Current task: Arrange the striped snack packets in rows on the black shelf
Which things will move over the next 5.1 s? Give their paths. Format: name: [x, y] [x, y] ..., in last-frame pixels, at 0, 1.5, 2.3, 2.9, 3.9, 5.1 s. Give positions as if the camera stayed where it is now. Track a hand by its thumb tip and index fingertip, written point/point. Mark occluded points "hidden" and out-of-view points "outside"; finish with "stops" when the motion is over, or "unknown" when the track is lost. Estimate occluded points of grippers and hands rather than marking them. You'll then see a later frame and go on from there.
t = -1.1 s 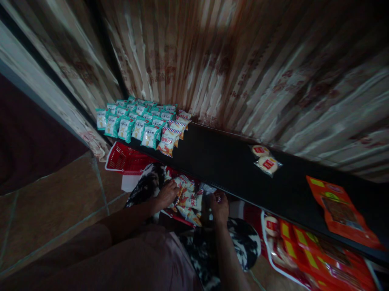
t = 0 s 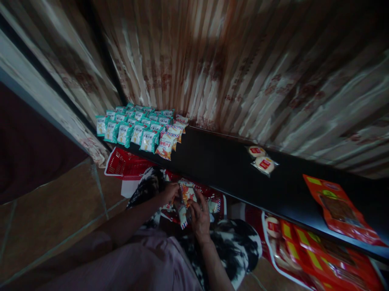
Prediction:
striped white and orange snack packet: [188, 193] [190, 192] [199, 193] [199, 188] [197, 189] [202, 179]
left hand: [181, 185]/[184, 191] [185, 191]/[186, 184] [195, 189]/[197, 189] [194, 183]/[193, 181] [197, 178]/[194, 176] [200, 180]/[196, 174]
right hand: [192, 206]/[187, 203] [203, 196]/[206, 193] [203, 192]/[204, 189] [202, 194]/[201, 187] [208, 180]/[209, 179] [201, 187]/[206, 178]

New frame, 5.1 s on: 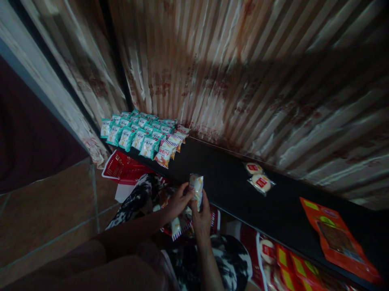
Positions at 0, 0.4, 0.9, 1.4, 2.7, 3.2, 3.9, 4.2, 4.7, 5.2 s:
striped white and orange snack packet: [196, 190] [189, 187] [187, 179] [184, 174] [197, 169] [200, 162] [199, 149] [198, 145] [197, 140] [195, 138]
left hand: [193, 191]/[191, 184] [192, 188]/[191, 182] [187, 178]/[188, 177] [182, 169]/[185, 172] [187, 177]/[189, 165] [190, 169]/[191, 159] [191, 164]/[193, 154] [192, 159]/[192, 150] [193, 154]/[192, 146] [191, 152]/[191, 144]
right hand: [194, 198]/[201, 189] [182, 201]/[191, 189] [183, 198]/[190, 190] [184, 189]/[188, 184] [196, 174]/[197, 177] [196, 168]/[203, 169] [199, 153]/[206, 153] [198, 149]/[206, 148] [198, 145]/[204, 144] [196, 143]/[201, 141]

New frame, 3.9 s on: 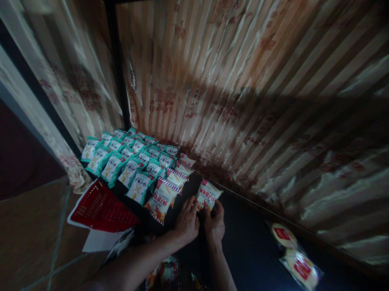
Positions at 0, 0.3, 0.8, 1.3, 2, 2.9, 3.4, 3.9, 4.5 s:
striped white and orange snack packet: [207, 196] [206, 189] [204, 180] [200, 176] [198, 175] [196, 179] stops
left hand: [195, 220]/[197, 202] [196, 211]/[196, 194] [198, 202]/[197, 187] [195, 198]/[195, 184] [196, 197]/[195, 185] [202, 225]/[205, 217] [204, 278]/[209, 263] outside outside
right hand: [208, 205]/[216, 202] [206, 196]/[214, 194] [205, 188]/[212, 185] [202, 184]/[207, 181] [199, 186]/[204, 180] [205, 217]/[201, 211] [205, 263]/[198, 250] outside outside

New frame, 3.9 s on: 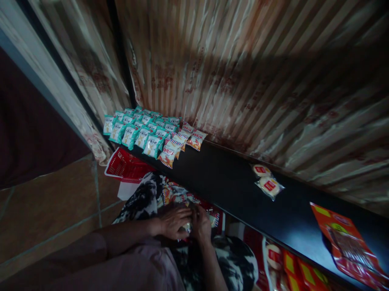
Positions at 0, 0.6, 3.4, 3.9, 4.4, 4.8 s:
striped white and orange snack packet: [185, 228] [183, 215] [193, 203] [201, 195] [200, 190] [200, 188]
left hand: [188, 234]/[194, 219] [181, 220]/[189, 209] [186, 182]/[184, 190] [192, 186]/[192, 186] [194, 191]/[191, 190] [193, 192]/[189, 188]
right hand: [196, 210]/[192, 205] [190, 211]/[188, 207] [199, 213]/[196, 212] [206, 206]/[199, 207] [200, 203]/[197, 202] [199, 203]/[199, 204]

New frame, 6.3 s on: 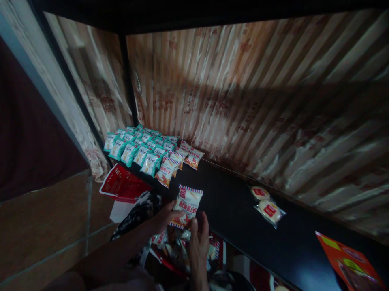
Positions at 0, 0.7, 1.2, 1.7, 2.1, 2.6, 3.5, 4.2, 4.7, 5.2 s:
striped white and orange snack packet: [187, 206] [186, 202] [186, 195] [188, 192] [191, 189] [193, 185] [197, 172] [195, 164] stops
left hand: [185, 214]/[188, 204] [180, 203]/[180, 201] [179, 197]/[181, 197] [181, 195]/[182, 193] [182, 192]/[182, 189] [183, 190]/[183, 182] [187, 184]/[189, 173] [189, 180]/[190, 169] stops
right hand: [195, 221]/[202, 213] [189, 211]/[190, 210] [186, 206]/[186, 206] [189, 201]/[188, 202] [190, 198]/[190, 199] [192, 193]/[192, 195] [196, 178]/[196, 181] [196, 171]/[196, 174] stops

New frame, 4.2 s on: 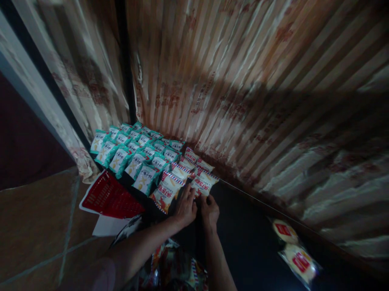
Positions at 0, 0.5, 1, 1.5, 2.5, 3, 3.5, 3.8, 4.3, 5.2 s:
striped white and orange snack packet: hidden hidden hidden hidden hidden hidden hidden [182, 273] [183, 273] outside
left hand: [193, 205]/[195, 189] [193, 205]/[196, 190] [192, 204]/[196, 191] [192, 204]/[196, 191] [192, 204]/[197, 191] [192, 225]/[199, 216] [179, 289]/[193, 270] [166, 281]/[178, 264] [172, 279]/[181, 271] [177, 284]/[182, 288]
right hand: [204, 194]/[202, 194] [204, 193]/[206, 191] [203, 193]/[202, 192] [201, 194]/[207, 190] [204, 202]/[208, 196] [208, 240]/[208, 227] [199, 290]/[194, 278] [196, 290]/[192, 277] outside/[191, 279] outside/[201, 278]

